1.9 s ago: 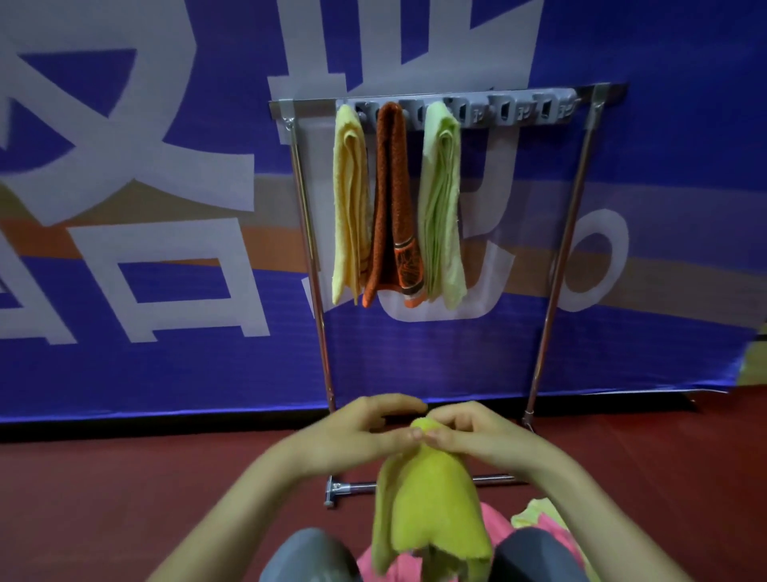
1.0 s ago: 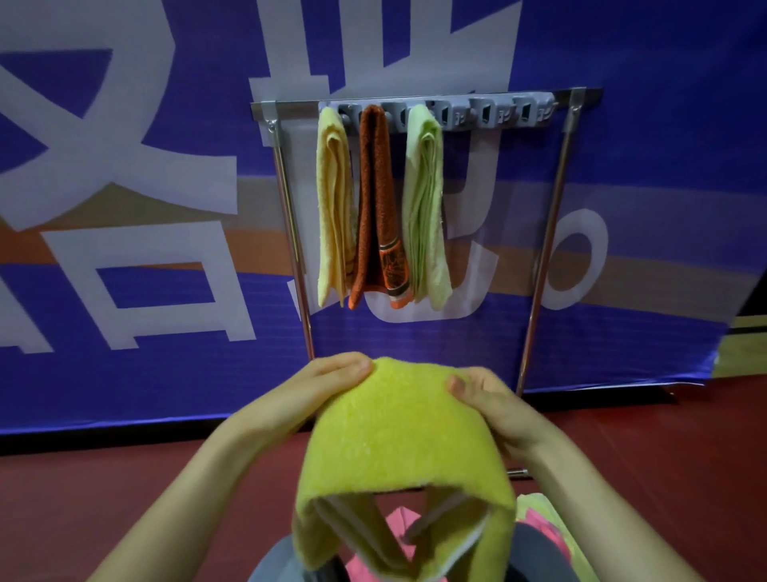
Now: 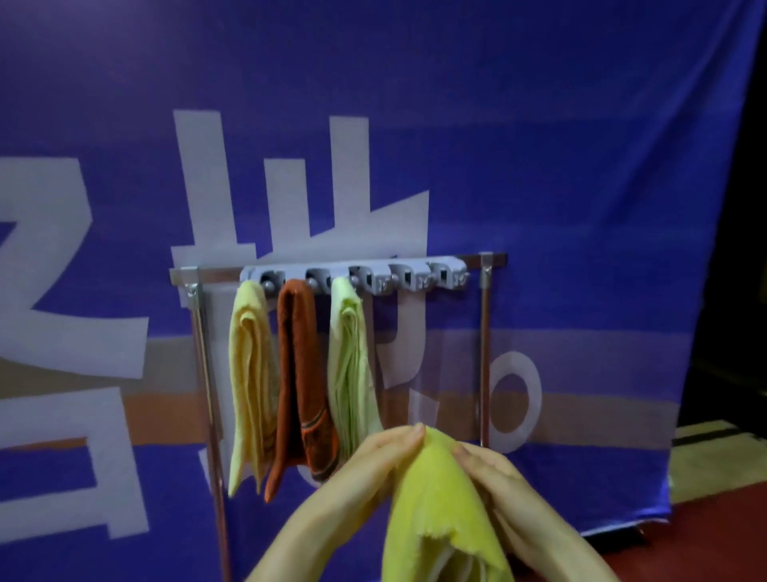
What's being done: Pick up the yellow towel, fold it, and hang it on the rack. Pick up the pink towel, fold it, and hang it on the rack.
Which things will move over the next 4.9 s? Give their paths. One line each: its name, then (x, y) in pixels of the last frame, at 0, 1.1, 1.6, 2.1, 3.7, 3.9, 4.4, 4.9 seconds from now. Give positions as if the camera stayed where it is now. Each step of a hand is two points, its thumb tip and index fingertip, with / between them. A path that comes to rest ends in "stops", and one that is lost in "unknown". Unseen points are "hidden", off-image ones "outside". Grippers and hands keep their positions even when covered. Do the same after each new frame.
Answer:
bright yellow towel: (441, 510) hidden (382, 381) stops

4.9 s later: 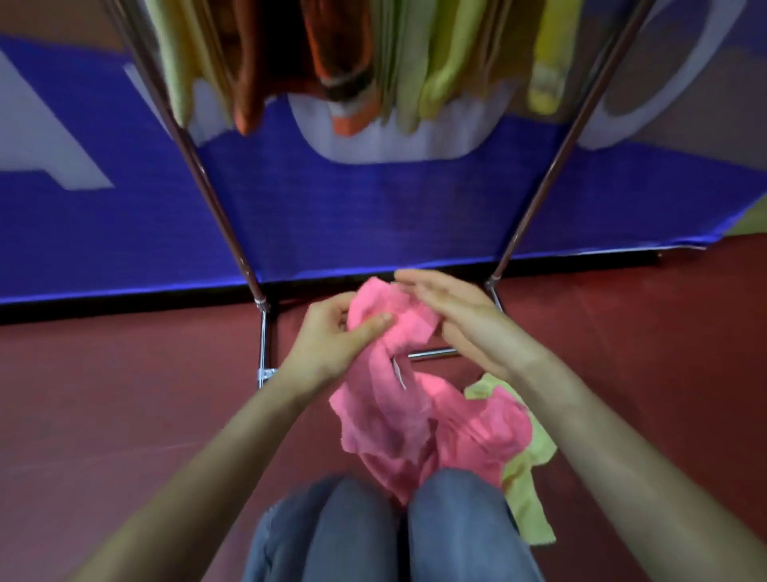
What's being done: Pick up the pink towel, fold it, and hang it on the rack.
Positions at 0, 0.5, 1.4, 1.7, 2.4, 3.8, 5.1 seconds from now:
pink towel: (386, 390) (432, 460) outside (394, 525) (371, 512) outside outside
left hand: (390, 316)/(391, 314) (432, 364)/(434, 337) unknown
right hand: (410, 293)/(394, 279) (422, 298)/(421, 316) (447, 483)/(472, 503) (522, 430)/(553, 465) (591, 356)/(610, 379) (403, 454)/(434, 452) outside

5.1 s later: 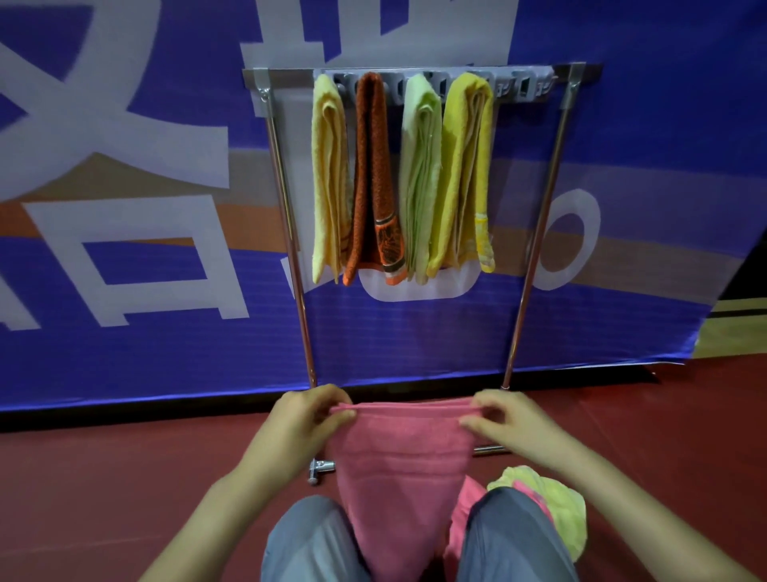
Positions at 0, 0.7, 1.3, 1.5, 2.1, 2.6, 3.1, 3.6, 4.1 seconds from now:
pink towel: (399, 480) (430, 442) (427, 455) (426, 458) (426, 466) (422, 462) (411, 469) (409, 440) (419, 462)
left hand: (361, 412)/(365, 412) (369, 333)/(360, 341) (388, 333)/(385, 349) (373, 341)/(368, 361) (404, 347)/(402, 365) (417, 369)/(413, 372) (397, 363)/(404, 361) (393, 319)/(392, 323) (433, 350)/(422, 361)
right hand: (453, 421)/(477, 428) (492, 328)/(498, 330) (460, 334)/(472, 344) (472, 344)/(484, 351) (447, 358)/(460, 363) (428, 395)/(406, 372) (430, 380)/(436, 374) (424, 337)/(452, 306) (414, 376)/(454, 349)

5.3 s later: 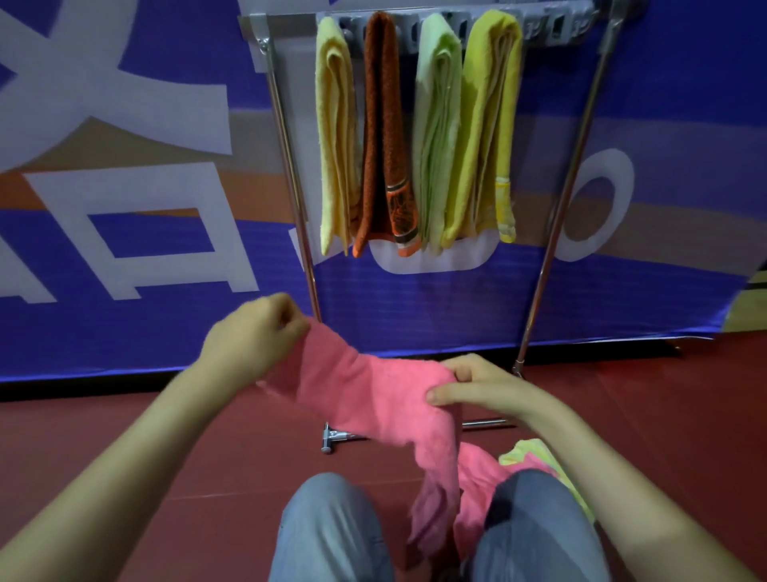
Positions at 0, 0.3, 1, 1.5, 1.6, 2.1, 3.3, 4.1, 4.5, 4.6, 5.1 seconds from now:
pink towel: (389, 402) (455, 428) (416, 401) (457, 410) (454, 409) (442, 398) (594, 181) (543, 126) (546, 142) (552, 143) (543, 150)
left hand: (303, 310)/(294, 317) (437, 317)/(449, 332) (385, 285)/(393, 318) (447, 262)/(477, 284) (457, 263)/(480, 293) (439, 267)/(460, 296) (603, 90)/(621, 114) (528, 2)/(546, 18) (548, 11)/(530, 25) (559, 14)/(534, 22) (575, 216)/(577, 220)
right hand: (424, 404)/(418, 402) (427, 366)/(421, 369) (477, 341)/(434, 344) (445, 276)/(429, 291) (450, 279)/(436, 297) (452, 276)/(430, 292) (614, 111)/(584, 118) (560, 11)/(545, 26) (566, 22)/(545, 42) (586, 18)/(565, 35) (579, 218)/(571, 210)

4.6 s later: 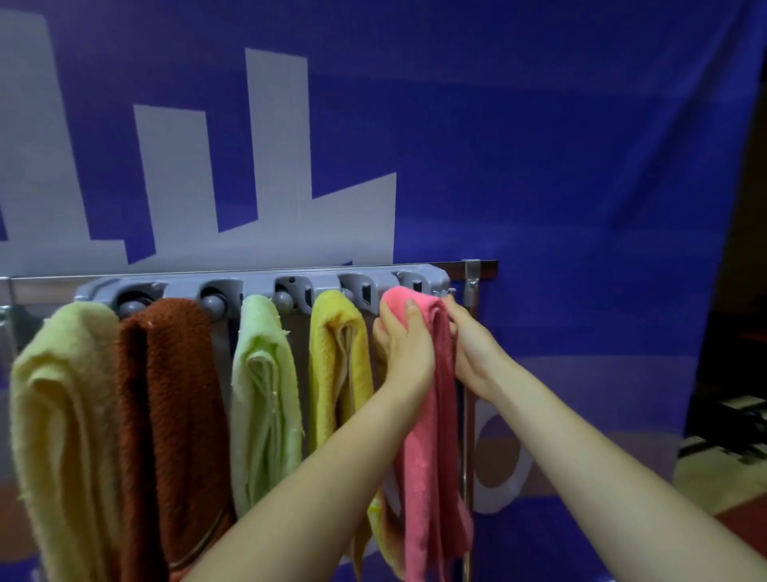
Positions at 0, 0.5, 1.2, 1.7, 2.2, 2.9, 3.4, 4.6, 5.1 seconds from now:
pink towel: (431, 438) outside stops
left hand: (406, 299)/(382, 295) outside outside outside outside outside outside outside outside
right hand: (437, 297)/(420, 304) outside outside outside outside outside outside outside outside

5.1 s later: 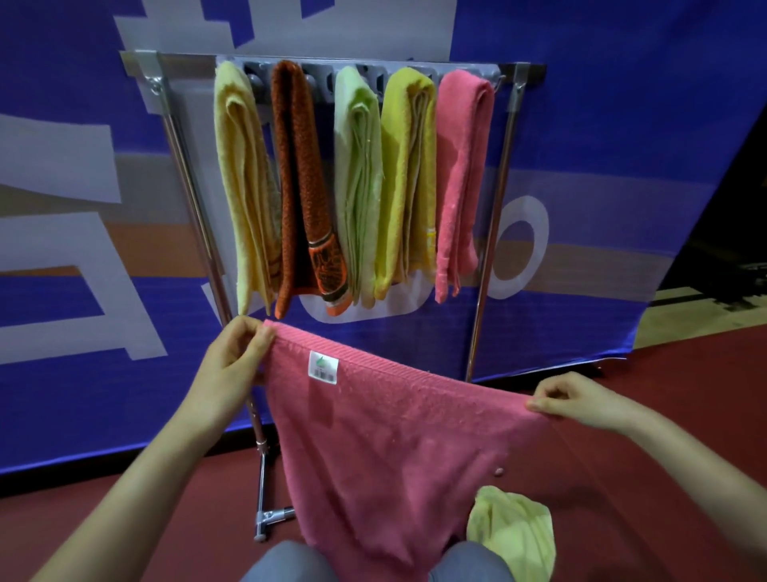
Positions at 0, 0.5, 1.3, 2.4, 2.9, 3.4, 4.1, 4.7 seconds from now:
pink towel: (389, 456) (405, 470) (397, 498) (375, 462) (408, 404) (412, 408) (415, 434) (417, 449)
left hand: (269, 321)/(272, 342) (350, 371)/(347, 388) (398, 397)/(401, 400) (326, 366)/(337, 379) (312, 276)/(325, 302) (337, 289)/(350, 300) (349, 320)/(358, 339) (344, 339)/(354, 355)
right hand: (522, 403)/(539, 414) (457, 356)/(461, 361) (401, 392)/(389, 397) (447, 384)/(459, 390) (470, 280)/(502, 287) (482, 298)/(494, 298) (459, 325)/(473, 330) (475, 348)/(482, 341)

